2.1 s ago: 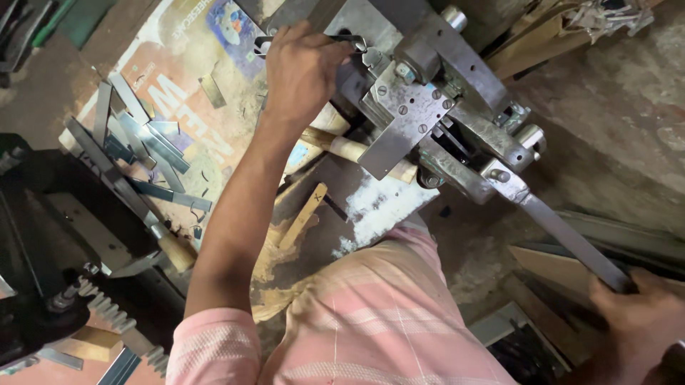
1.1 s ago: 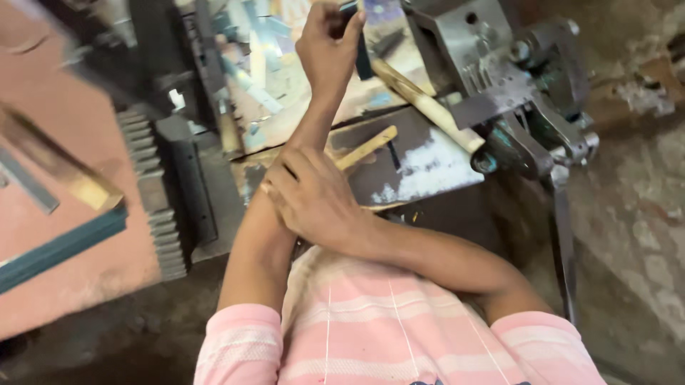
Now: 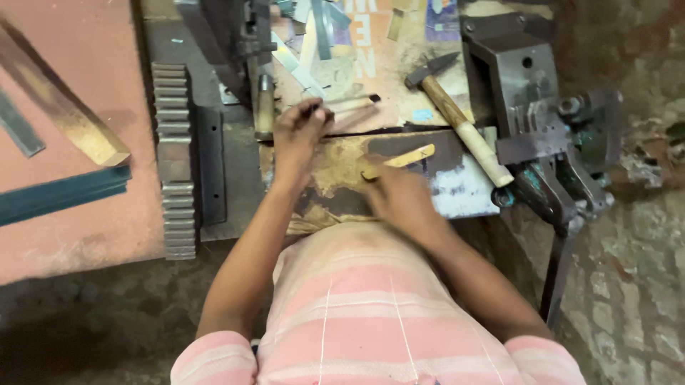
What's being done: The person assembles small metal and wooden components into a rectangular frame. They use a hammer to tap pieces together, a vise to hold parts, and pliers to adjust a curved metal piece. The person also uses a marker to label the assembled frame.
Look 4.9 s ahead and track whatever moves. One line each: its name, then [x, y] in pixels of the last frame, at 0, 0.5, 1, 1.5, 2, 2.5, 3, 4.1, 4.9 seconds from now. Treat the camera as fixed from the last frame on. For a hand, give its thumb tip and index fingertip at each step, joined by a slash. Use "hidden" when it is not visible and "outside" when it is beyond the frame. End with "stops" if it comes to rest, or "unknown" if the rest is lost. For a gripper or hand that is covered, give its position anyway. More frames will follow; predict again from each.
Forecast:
bent dark steel strip loop: [345, 105] [341, 160] [353, 176] [360, 178] [342, 153] [554, 81] [569, 115] [334, 148] [309, 178]
small wooden template marked X: [400, 160] [407, 172] [377, 189] [383, 194] [386, 199] [372, 211] [372, 211] [372, 189] [336, 196]
steel lever of the bending machine: [557, 278] [557, 278] [557, 278] [557, 278] [557, 278] [549, 322] [529, 382] [542, 291] [542, 291]
left hand: [321, 110]/[320, 100] [330, 181]/[317, 152] [349, 199]/[335, 158] [331, 186]/[337, 181] [340, 171]/[337, 172] [536, 127]/[540, 113] [543, 142]/[561, 129] [321, 166]/[319, 159] [294, 195]/[291, 165]
right hand: [358, 188]/[358, 167] [411, 184]/[416, 168] [383, 193]/[371, 178] [380, 196]/[376, 185] [391, 204]/[392, 186] [533, 300]/[561, 311] outside [413, 203]/[421, 186] [322, 201]/[304, 183]

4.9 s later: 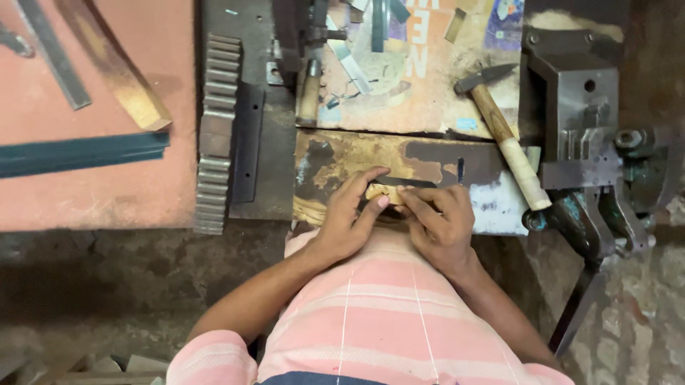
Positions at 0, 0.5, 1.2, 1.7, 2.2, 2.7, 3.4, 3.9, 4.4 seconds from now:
bent dark steel strip loop: [405, 182] [397, 172] [408, 184] [397, 190] [368, 178] [349, 186] [351, 185] [350, 184] [336, 170]
small wooden template marked X: [398, 196] [382, 188] [396, 198] [398, 192] [373, 178] [358, 179] [360, 181] [358, 179] [353, 162]
wooden-handled hammer: [504, 136] [504, 136] [504, 136] [504, 136] [504, 136] [491, 73] [386, 142] [379, 158] [401, 144]
left hand: [387, 197]/[388, 166] [387, 186]/[386, 164] [365, 185]/[370, 164] [364, 184]/[366, 153] [341, 171]/[343, 154] [357, 191]/[359, 205] [364, 193]/[365, 207] [363, 194]/[362, 206] [341, 186]/[328, 180]
right hand: [408, 205]/[402, 187] [407, 202]/[412, 181] [446, 203]/[451, 182] [442, 208]/[431, 194] [400, 209]/[399, 195] [465, 65]/[480, 54] [356, 151]/[356, 128] [362, 165]/[359, 149] [361, 156]/[369, 139]

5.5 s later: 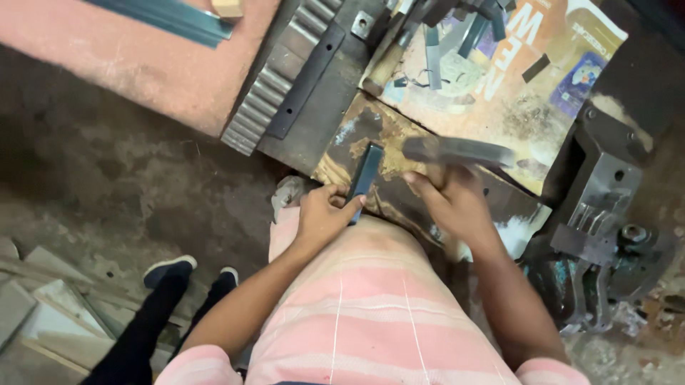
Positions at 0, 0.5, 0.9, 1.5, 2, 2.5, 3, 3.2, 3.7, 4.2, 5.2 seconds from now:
bent dark steel strip loop: [365, 182] [368, 185] [364, 163] [420, 192] [419, 188] [413, 190] [431, 221] [449, 226] [528, 272] [596, 263] [635, 256]
small wooden template marked X: [358, 178] [361, 180] [369, 163] [416, 192] [416, 190] [410, 192] [430, 226] [461, 236] [536, 250] [599, 262] hidden
wooden-handled hammer: [444, 192] [433, 190] [498, 193] [516, 221] stops
steel lever of the bending machine: [515, 362] [515, 362] [515, 362] [515, 362] [515, 362] [515, 362] [515, 362] [515, 362] [515, 362] outside outside
left hand: [365, 200]/[352, 200] [371, 204]/[352, 211] [379, 197]/[377, 164] [396, 182]/[424, 147] [401, 176]/[419, 156] [393, 171]/[415, 158] [429, 222]/[434, 210] [447, 237]/[454, 225] [535, 275]/[534, 264] [581, 270]/[591, 271] [608, 261]/[646, 255]
right hand: [412, 174]/[427, 171] [413, 177]/[412, 168] [478, 173]/[493, 164] [408, 237]/[439, 208] [410, 226]/[430, 218] [410, 226]/[425, 223] [432, 239]/[449, 223] [456, 239]/[471, 225] [522, 303]/[553, 305] outside outside

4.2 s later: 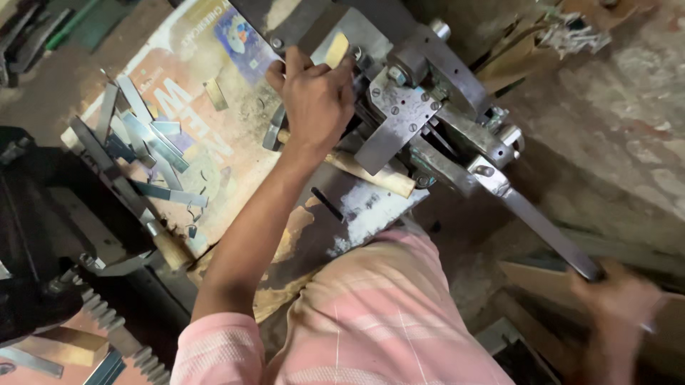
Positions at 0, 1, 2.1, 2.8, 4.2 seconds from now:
bent dark steel strip loop: [334, 59] [270, 105] [263, 264] [211, 292] [237, 286]
small wooden template marked X: [333, 56] hidden [242, 279] hidden [214, 303]
wooden-handled hammer: [342, 161] [342, 161] [342, 161] [294, 131] [308, 190]
steel lever of the bending machine: [557, 240] [518, 237] [435, 217] stops
left hand: [345, 79]/[348, 63] [289, 127]/[263, 102] [245, 283]/[244, 267] [225, 296]/[208, 275] [238, 287]/[235, 278]
right hand: [571, 268]/[604, 274] [526, 269]/[549, 273] [289, 250]/[279, 244] [247, 166]/[234, 142] [253, 286]/[233, 270]

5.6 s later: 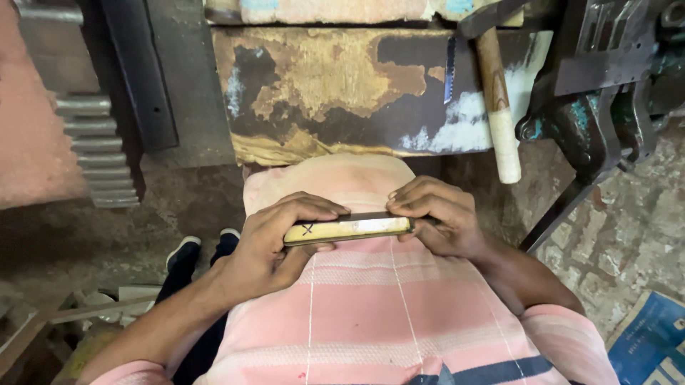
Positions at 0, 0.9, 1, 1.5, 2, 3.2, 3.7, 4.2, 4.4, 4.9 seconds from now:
bent dark steel strip loop: [349, 218] [340, 159] [326, 120] [334, 116] [416, 95] [597, 41] [652, 18] [443, 175] [438, 170] [362, 133]
small wooden template marked X: [348, 229] [339, 139] [325, 104] [329, 96] [301, 123] [301, 123] [301, 123] [301, 123] [353, 112] [297, 155]
steel lever of the bending machine: [554, 216] [554, 216] [554, 216] [554, 216] [554, 216] [494, 289] [504, 277] [581, 258] stops
left hand: [323, 241]/[329, 219] [296, 163]/[287, 144] [280, 132]/[281, 108] [288, 119]/[291, 102] [421, 121]/[449, 90] [588, 51]/[617, 46] [635, 50]/outside [411, 165]/[409, 130] [318, 135]/[316, 107] [186, 213]/[138, 189]
right hand: [396, 230]/[396, 209] [384, 150]/[382, 132] [376, 131]/[376, 109] [375, 124]/[371, 115] [461, 138]/[465, 131] [485, 298]/[495, 306] [491, 285]/[507, 291] [421, 190]/[425, 182] [407, 185]/[414, 177] [317, 172]/[326, 147]

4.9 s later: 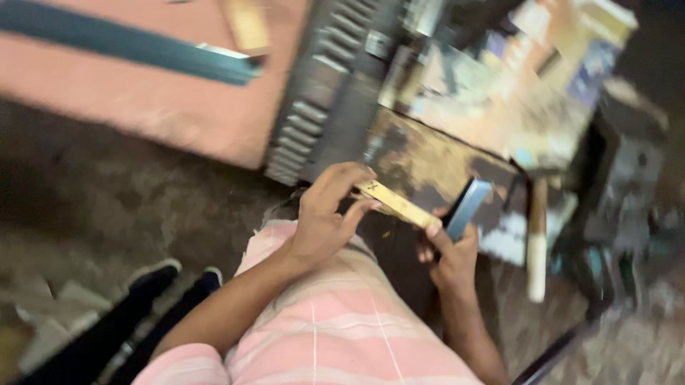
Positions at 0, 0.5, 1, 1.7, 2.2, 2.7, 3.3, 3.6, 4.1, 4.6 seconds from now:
bent dark steel strip loop: [464, 211] [190, 131] outside outside outside outside stops
small wooden template marked X: [399, 205] [179, 116] outside outside outside outside outside outside outside outside
long stained wooden block: [246, 21] [246, 21] [246, 21] [246, 21] [246, 21] [246, 21] [246, 21] [246, 21] [246, 21] outside
left hand: [373, 200]/[368, 173] [85, 120]/[101, 111] outside outside outside outside outside outside outside outside
right hand: [429, 219]/[435, 209] [181, 155]/[191, 139] outside outside outside outside outside outside outside outside

